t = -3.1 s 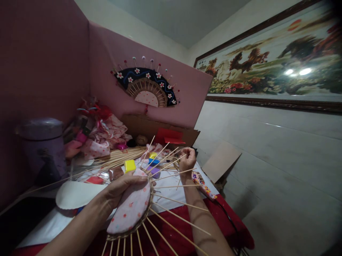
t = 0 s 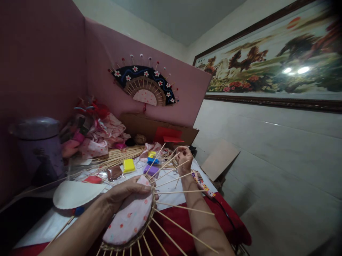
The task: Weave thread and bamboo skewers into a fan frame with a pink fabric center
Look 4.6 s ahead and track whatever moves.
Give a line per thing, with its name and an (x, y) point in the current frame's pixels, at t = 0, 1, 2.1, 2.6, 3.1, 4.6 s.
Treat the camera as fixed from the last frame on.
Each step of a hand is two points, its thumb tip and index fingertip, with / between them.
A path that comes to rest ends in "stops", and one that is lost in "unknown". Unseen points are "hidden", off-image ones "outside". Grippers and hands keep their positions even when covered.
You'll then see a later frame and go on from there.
bamboo skewer fan frame with pink fabric center: (134, 213) (135, 216) (142, 201) (140, 188) (156, 155) (164, 160)
thin tan thread: (170, 164) (163, 165) hidden hidden hidden (144, 161)
left hand: (151, 190)/(154, 184) (153, 193)/(156, 186) (154, 177)/(150, 162) (137, 156)/(133, 161) (141, 146)/(142, 150) (146, 163)/(150, 165)
right hand: (179, 146)/(179, 150) (166, 152)/(166, 156) (145, 167)/(146, 168) unknown

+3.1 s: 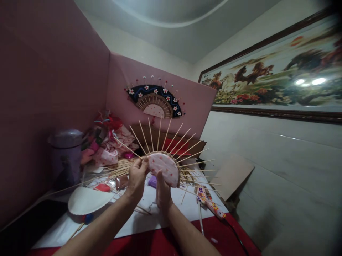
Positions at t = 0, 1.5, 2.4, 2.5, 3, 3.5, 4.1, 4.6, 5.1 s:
bamboo skewer fan frame with pink fabric center: (163, 166) (171, 172) (172, 171) (172, 170) (183, 164) (183, 164) (179, 165) (173, 167) (171, 169)
thin tan thread: hidden (151, 171) (151, 173) (152, 173) (146, 167) (146, 163) (151, 181) stops
left hand: (150, 157)/(150, 161) (154, 174)/(157, 175) (152, 175)/(153, 178) (152, 175)/(153, 177) (141, 167)/(139, 172) (133, 162)/(133, 164) (147, 189)/(148, 192) (154, 174)/(154, 173) (156, 177)/(152, 177)

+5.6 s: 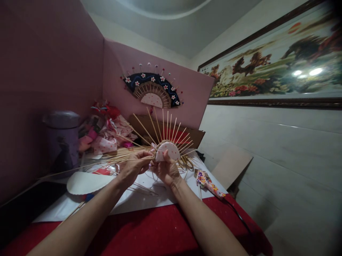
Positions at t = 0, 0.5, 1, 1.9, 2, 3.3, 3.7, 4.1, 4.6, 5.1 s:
thin tan thread: (151, 160) (151, 161) (150, 165) (145, 170) (144, 170) (134, 146) (139, 153) (142, 158) (145, 164) (146, 159)
left hand: (155, 156)/(153, 158) (154, 157)/(154, 157) (155, 157)/(154, 156) (151, 158)/(150, 158) (149, 158)/(149, 158) (129, 145)/(116, 152) unknown
right hand: (165, 149)/(157, 152) (166, 149)/(158, 152) (164, 149)/(158, 154) (163, 150)/(155, 155) (162, 151)/(153, 155) (164, 152)/(162, 155) (163, 154)/(161, 155) (163, 152)/(158, 152) (162, 150)/(155, 154) (161, 152)/(153, 158)

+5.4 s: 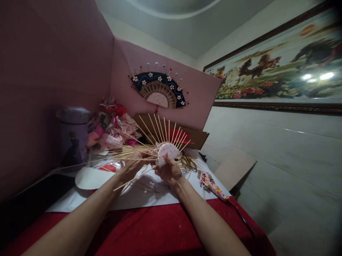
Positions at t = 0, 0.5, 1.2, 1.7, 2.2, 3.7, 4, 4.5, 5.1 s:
bamboo skewer fan frame with pink fabric center: (167, 153) (169, 152) (170, 152) (171, 152) (174, 152) (171, 152) (173, 152) (171, 153) (169, 154)
thin tan thread: (151, 158) (154, 157) (150, 157) (149, 156) (142, 147) hidden (141, 148) (150, 164) (153, 158)
white half paper plate: (93, 178) (93, 178) (93, 178) (93, 178) (93, 178) (93, 178) (93, 178) (93, 179) (87, 190)
left hand: (157, 159)/(158, 159) (158, 159)/(154, 162) (157, 160)/(152, 163) (148, 159)/(145, 162) (136, 146)/(133, 147) unknown
right hand: (165, 151)/(156, 157) (165, 152)/(161, 156) (164, 157)/(160, 156) (166, 154)/(162, 154) (169, 154)/(167, 153) (167, 158)/(167, 157) (168, 157)/(167, 155) (165, 157)/(160, 154) (163, 158)/(157, 158)

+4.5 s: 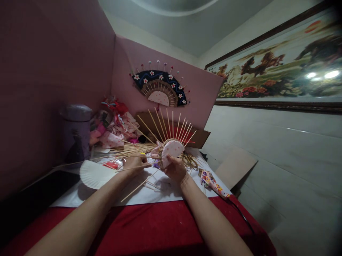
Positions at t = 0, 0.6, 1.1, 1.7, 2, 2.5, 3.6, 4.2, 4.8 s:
thin tan thread: (151, 162) (154, 156) (153, 156) (151, 152) (153, 151) (153, 152) (153, 153) (152, 156) (152, 157)
white half paper plate: (96, 175) (90, 186) stops
left hand: (151, 164)/(146, 166) (159, 155)/(160, 153) (159, 156)/(157, 155) (154, 148)/(156, 152) (156, 149)/(156, 150) (158, 157)/(161, 151) (158, 153)/(156, 155) (160, 155)/(159, 156) (159, 156)/(157, 157)

